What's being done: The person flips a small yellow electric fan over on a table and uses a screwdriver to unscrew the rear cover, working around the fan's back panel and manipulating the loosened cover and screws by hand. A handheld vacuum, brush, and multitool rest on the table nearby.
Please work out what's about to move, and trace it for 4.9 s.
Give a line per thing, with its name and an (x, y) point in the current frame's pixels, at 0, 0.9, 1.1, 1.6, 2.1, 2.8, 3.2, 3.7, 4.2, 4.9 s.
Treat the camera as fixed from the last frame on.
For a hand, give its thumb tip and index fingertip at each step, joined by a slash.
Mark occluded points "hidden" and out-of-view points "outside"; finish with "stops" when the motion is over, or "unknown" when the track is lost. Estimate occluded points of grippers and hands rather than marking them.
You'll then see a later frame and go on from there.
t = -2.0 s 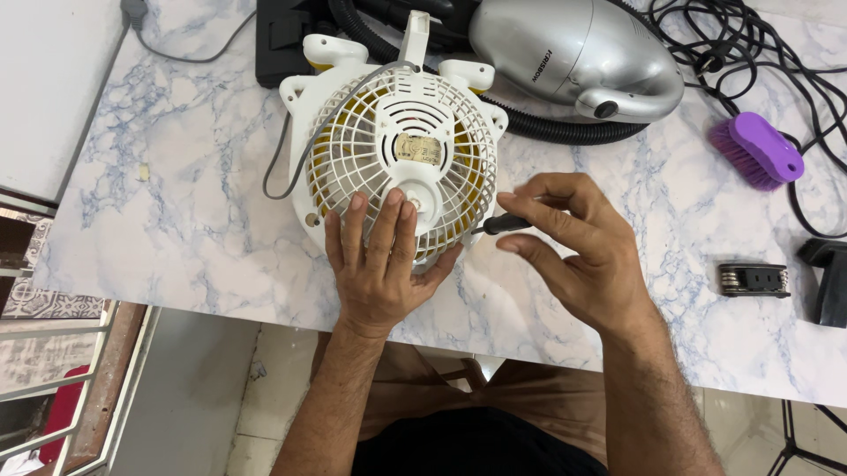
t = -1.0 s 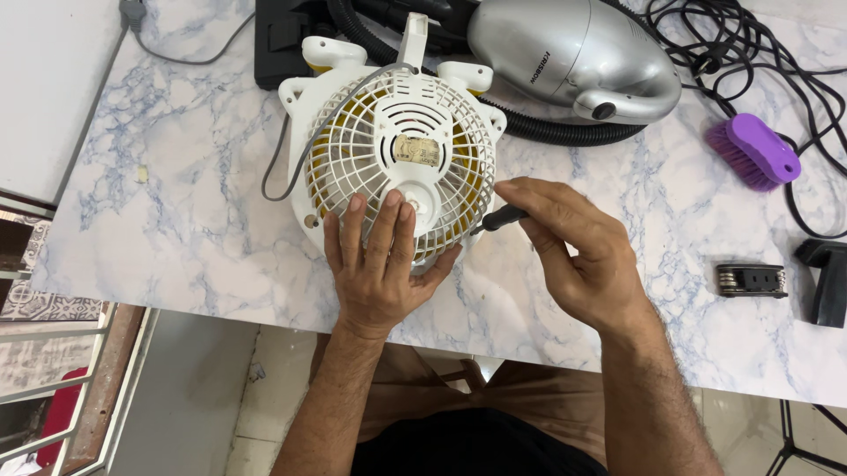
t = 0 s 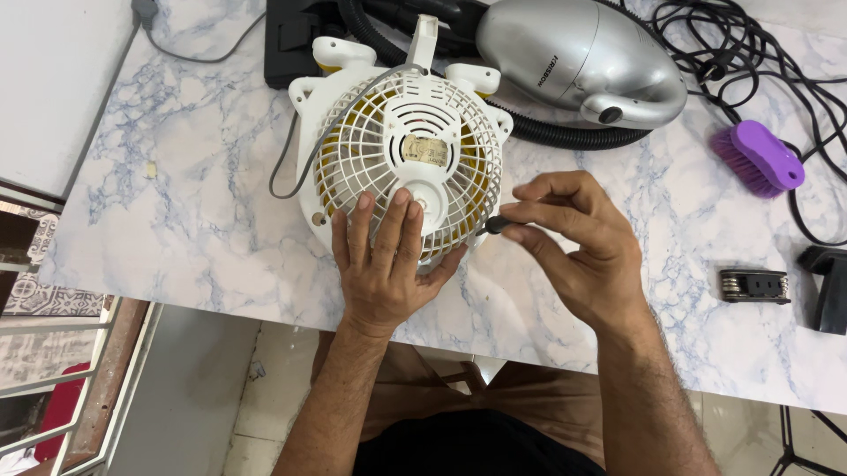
black-handled screwdriver: (498, 225) (502, 215) (504, 216) (506, 219) (506, 214) (504, 221) (504, 220) (506, 211) (566, 190) (582, 194)
left hand: (460, 244)/(416, 205) (460, 242)/(415, 203) (460, 243)/(416, 203) (459, 243)/(415, 204) (458, 243)/(413, 203) (459, 242)/(414, 203) (458, 242)/(414, 204) (457, 243)/(413, 204) (453, 243)/(418, 202) (365, 247)/(408, 200)
right hand: (505, 232)/(501, 205) (517, 222)/(510, 186) (506, 232)/(508, 191) (510, 232)/(513, 190) (522, 223)/(518, 180) (508, 231)/(503, 195) (507, 235)/(503, 191) (514, 225)/(513, 171) (576, 193)/(604, 152) (597, 194)/(627, 167)

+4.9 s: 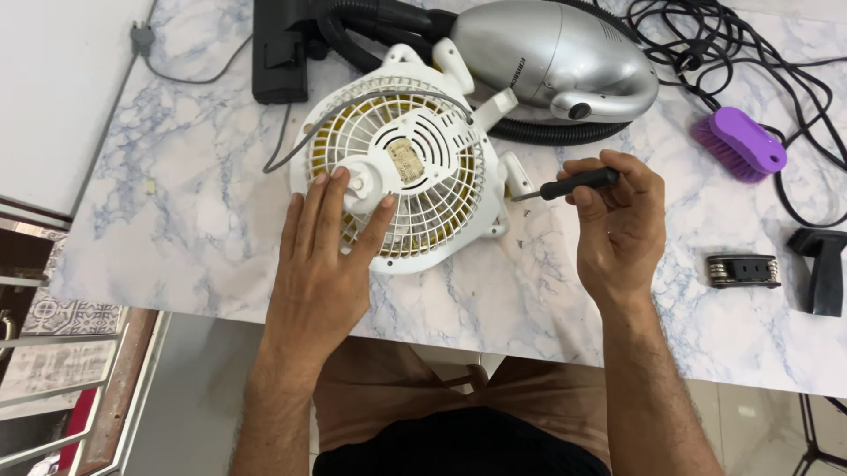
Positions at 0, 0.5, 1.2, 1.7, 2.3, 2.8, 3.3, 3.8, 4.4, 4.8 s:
small white and yellow electric fan: (396, 169) (396, 163) (383, 160) (375, 158) stops
black-handled screwdriver: (562, 188) (558, 195) (528, 211) (503, 214) (501, 216) (507, 215) (495, 227) (491, 226) (492, 231) (483, 228)
left hand: (356, 250)/(393, 202) (431, 266)/(460, 245) (442, 266)/(451, 247) (439, 267)/(449, 241) (442, 267)/(445, 247) stops
right hand: (578, 187)/(603, 159) (571, 195)/(593, 164) (538, 212)/(553, 180) (513, 219)/(524, 186) (512, 220)/(522, 189) (522, 216)/(536, 188) (490, 242)/(507, 212) (486, 238)/(485, 206) (486, 250)/(484, 206) (491, 241)/(473, 208)

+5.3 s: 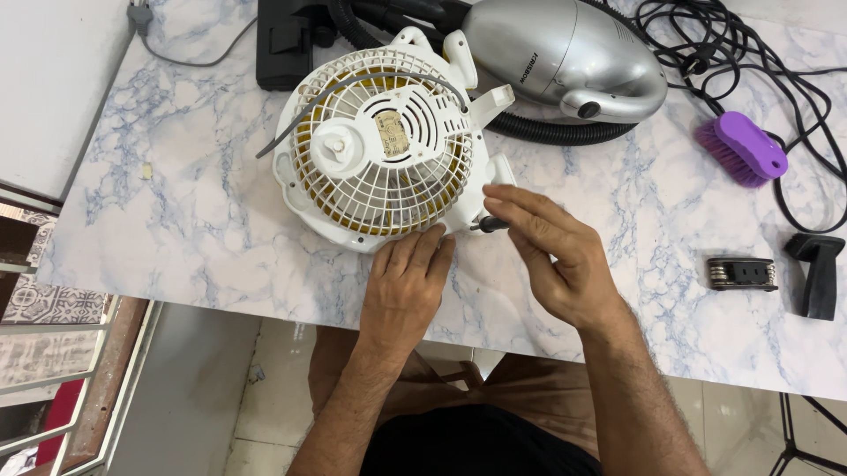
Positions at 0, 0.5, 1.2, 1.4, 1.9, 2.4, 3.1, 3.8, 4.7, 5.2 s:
small white and yellow electric fan: (380, 149) (380, 149) (381, 149) (382, 149) (383, 149) (381, 149) (382, 149) (381, 150) (355, 132) (353, 131)
black-handled screwdriver: (492, 223) (494, 223) (500, 218) (499, 219) (496, 222) (502, 215) (545, 217) (494, 244) (535, 233) (623, 205)
tiny metal screw: hidden hidden hidden hidden hidden hidden hidden hidden (512, 224) (500, 244)
left hand: (441, 263)/(445, 241) (443, 262)/(445, 241) (441, 263)/(445, 241) (442, 262)/(446, 240) (441, 261)/(445, 242) (442, 261)/(445, 242) (441, 261)/(446, 242) (442, 258)/(443, 247) (423, 254)/(414, 222) (428, 236)/(426, 202)
right hand: (504, 241)/(488, 210) (501, 245)/(494, 208) (518, 225)/(503, 198) (511, 235)/(499, 205) (507, 229)/(499, 203) (517, 224)/(507, 188) (553, 203)/(547, 172) (472, 244)/(474, 227) (519, 234)/(518, 221) (596, 193)/(590, 178)

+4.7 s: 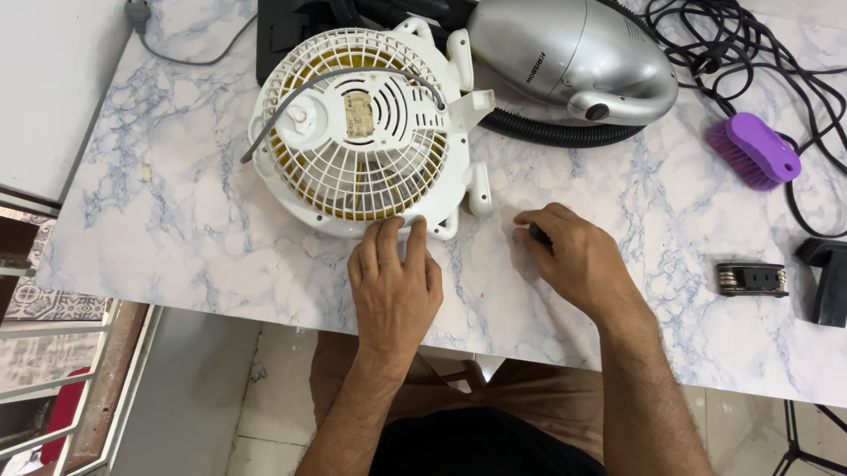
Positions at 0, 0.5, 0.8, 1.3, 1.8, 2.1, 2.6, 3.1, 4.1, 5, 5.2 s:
black-handled screwdriver: (540, 235) (631, 208) (568, 245) (533, 252) (564, 221) (560, 199) (471, 200) (455, 201) (449, 208) stops
tiny metal screw: (516, 226) (504, 247) (504, 247) (503, 242) (533, 232) (533, 232) hidden hidden hidden hidden hidden
left hand: (426, 256)/(417, 223) (431, 237)/(429, 204) (424, 208)/(376, 147) (367, 219)/(334, 151) (317, 208)/(333, 157) (373, 238)/(352, 200) (389, 238)/(344, 194) (381, 238)/(346, 192) stops
right hand: (524, 236)/(523, 222) (603, 196)/(597, 180) (531, 250)/(532, 232) (511, 252)/(510, 241) (553, 229)/(539, 201) (538, 201)/(534, 165) (470, 208)/(465, 172) (446, 216)/(442, 190) (452, 222)/(431, 190) (447, 235)/(433, 198) (451, 232)/(440, 199)

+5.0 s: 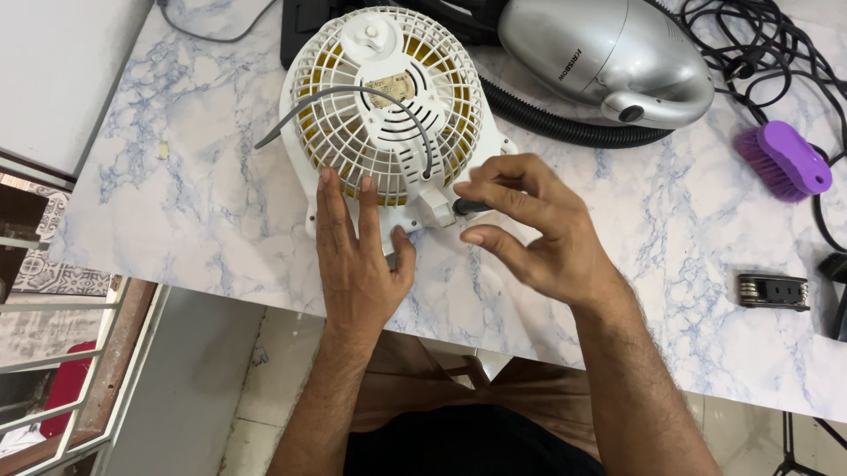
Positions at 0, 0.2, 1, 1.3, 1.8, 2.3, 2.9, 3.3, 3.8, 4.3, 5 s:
right hand: (468, 230)/(457, 192) (472, 227)/(463, 193) (476, 219)/(450, 189) (461, 238)/(447, 208) (464, 233)/(452, 205) (467, 228)/(453, 199) (472, 217)/(455, 196) (467, 220)/(454, 197) (473, 217)/(458, 194) (482, 212)/(462, 188) (465, 221)/(452, 196)

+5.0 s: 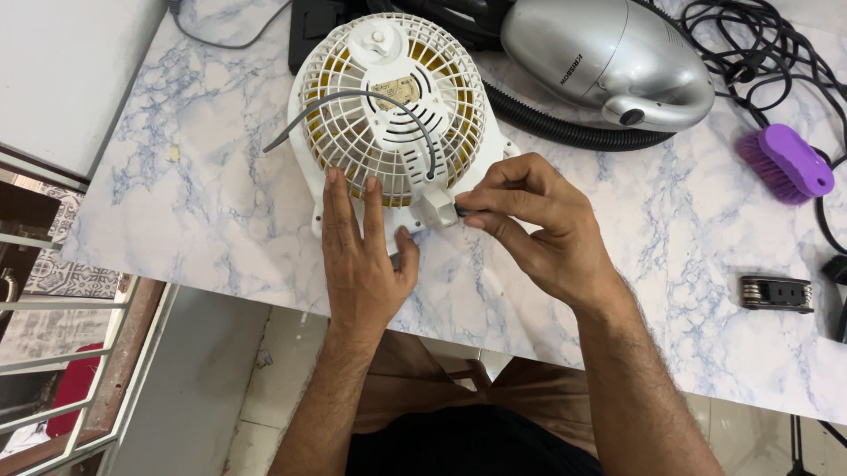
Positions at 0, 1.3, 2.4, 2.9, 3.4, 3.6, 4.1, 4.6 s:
black-handled screwdriver: (464, 209) (465, 211) (466, 204) (470, 212) (464, 208) (482, 194) (508, 203) (454, 215)
left hand: (398, 230)/(369, 181) (400, 230)/(369, 181) (399, 230)/(368, 179) (399, 229)/(368, 178) (399, 230)/(368, 179) (399, 229)/(368, 179) (405, 229)/(375, 179) (412, 234)/(392, 183)
right hand: (469, 223)/(455, 198) (470, 228)/(455, 203) (483, 220)/(464, 197) (469, 223)/(456, 199) (473, 219)/(457, 195) (504, 199)/(482, 172) (538, 209)/(538, 181) (456, 227)/(451, 194)

